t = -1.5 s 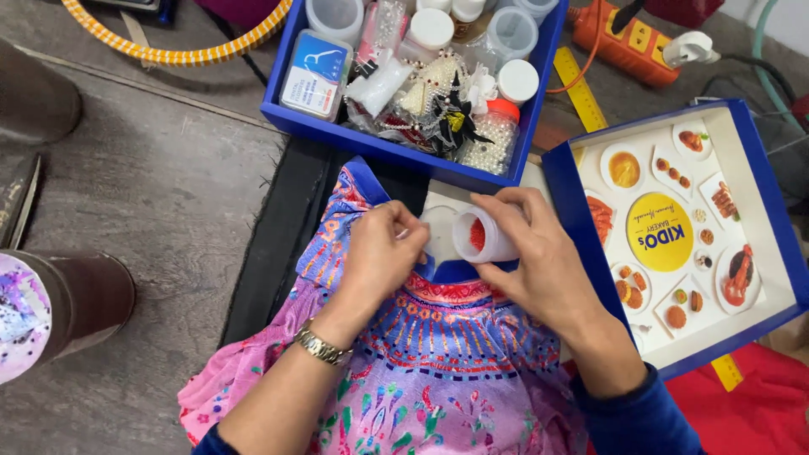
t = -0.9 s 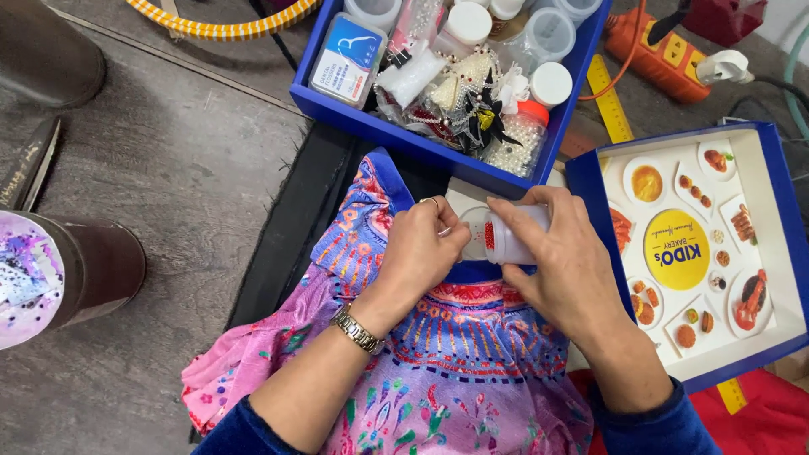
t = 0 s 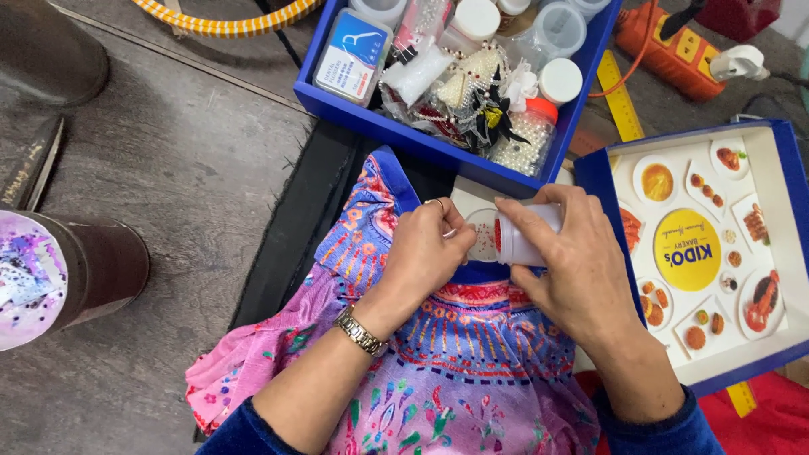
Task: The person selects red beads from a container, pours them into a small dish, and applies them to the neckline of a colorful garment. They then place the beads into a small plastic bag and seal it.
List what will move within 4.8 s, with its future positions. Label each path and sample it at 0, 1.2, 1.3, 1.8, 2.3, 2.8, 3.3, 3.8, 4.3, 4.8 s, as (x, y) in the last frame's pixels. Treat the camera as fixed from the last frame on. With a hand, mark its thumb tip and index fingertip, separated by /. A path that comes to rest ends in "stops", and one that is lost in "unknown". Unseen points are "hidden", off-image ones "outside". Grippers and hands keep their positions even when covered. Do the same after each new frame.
translucent plastic jar of red beads: (523, 236) (538, 240) (536, 240) (552, 243) (572, 227) outside outside outside (526, 4) (515, 5)
left hand: (468, 231)/(462, 239) (467, 231)/(463, 239) (467, 231)/(465, 237) (468, 229)/(462, 237) (459, 217)/(447, 222) (451, 212)/(449, 207) stops
right hand: (520, 267)/(501, 198) (530, 267)/(521, 201) (528, 268)/(520, 200) (521, 262)/(568, 214) (542, 243)/(600, 197) (580, 13)/outside outside (508, 6)/outside (498, 32)/outside (493, 43)/outside

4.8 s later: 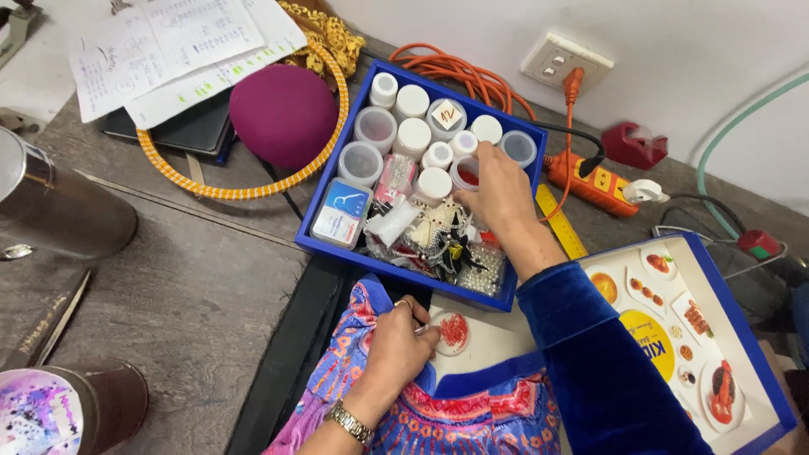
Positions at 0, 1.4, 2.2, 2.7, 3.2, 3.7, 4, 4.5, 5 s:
translucent plastic jar of red beads: (466, 174) (477, 188) stops
small clear plastic bag of pink beads: hidden (450, 420) (434, 449) (431, 450) outside outside (455, 451) (445, 438) (454, 427)
left hand: (431, 331)/(429, 325) (425, 382)/(461, 379) outside outside outside outside (440, 451)/outside (434, 437)/(427, 412) (449, 454)/(443, 410)
right hand: (454, 196)/(477, 161) (459, 434)/(462, 415) outside outside/(429, 446) outside/(434, 449) outside (460, 447)/(473, 445) (468, 448)/(463, 438) (473, 426)/(460, 422)

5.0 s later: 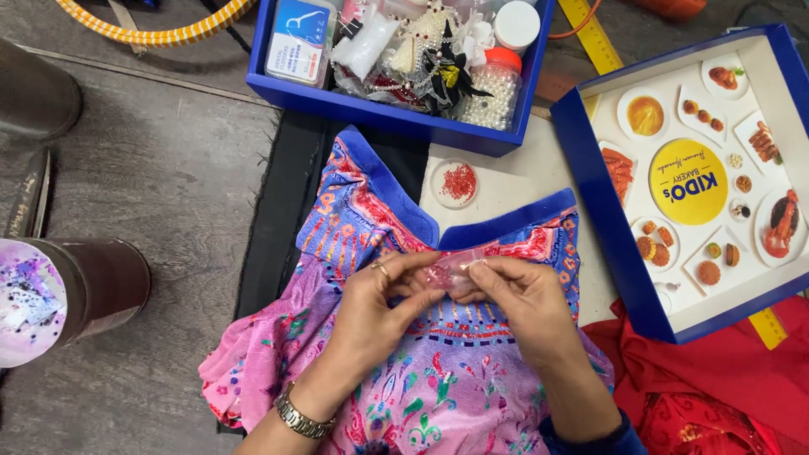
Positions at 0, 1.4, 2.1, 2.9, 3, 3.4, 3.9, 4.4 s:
small clear plastic bag of pink beads: (451, 272) (438, 185) (440, 178) (447, 171) (444, 174) (439, 175) stops
left hand: (444, 297)/(437, 256) (418, 190)/(417, 173) (420, 179)/(422, 167) (425, 176)/(431, 161) (429, 179)/(430, 164) (420, 178)/(421, 167) stops
right hand: (472, 269)/(459, 269) (462, 182)/(455, 183) (462, 182)/(458, 177) (464, 186)/(461, 177) (466, 188)/(460, 178) (456, 188)/(450, 174) (458, 189)/(448, 175) (447, 182)/(447, 182)

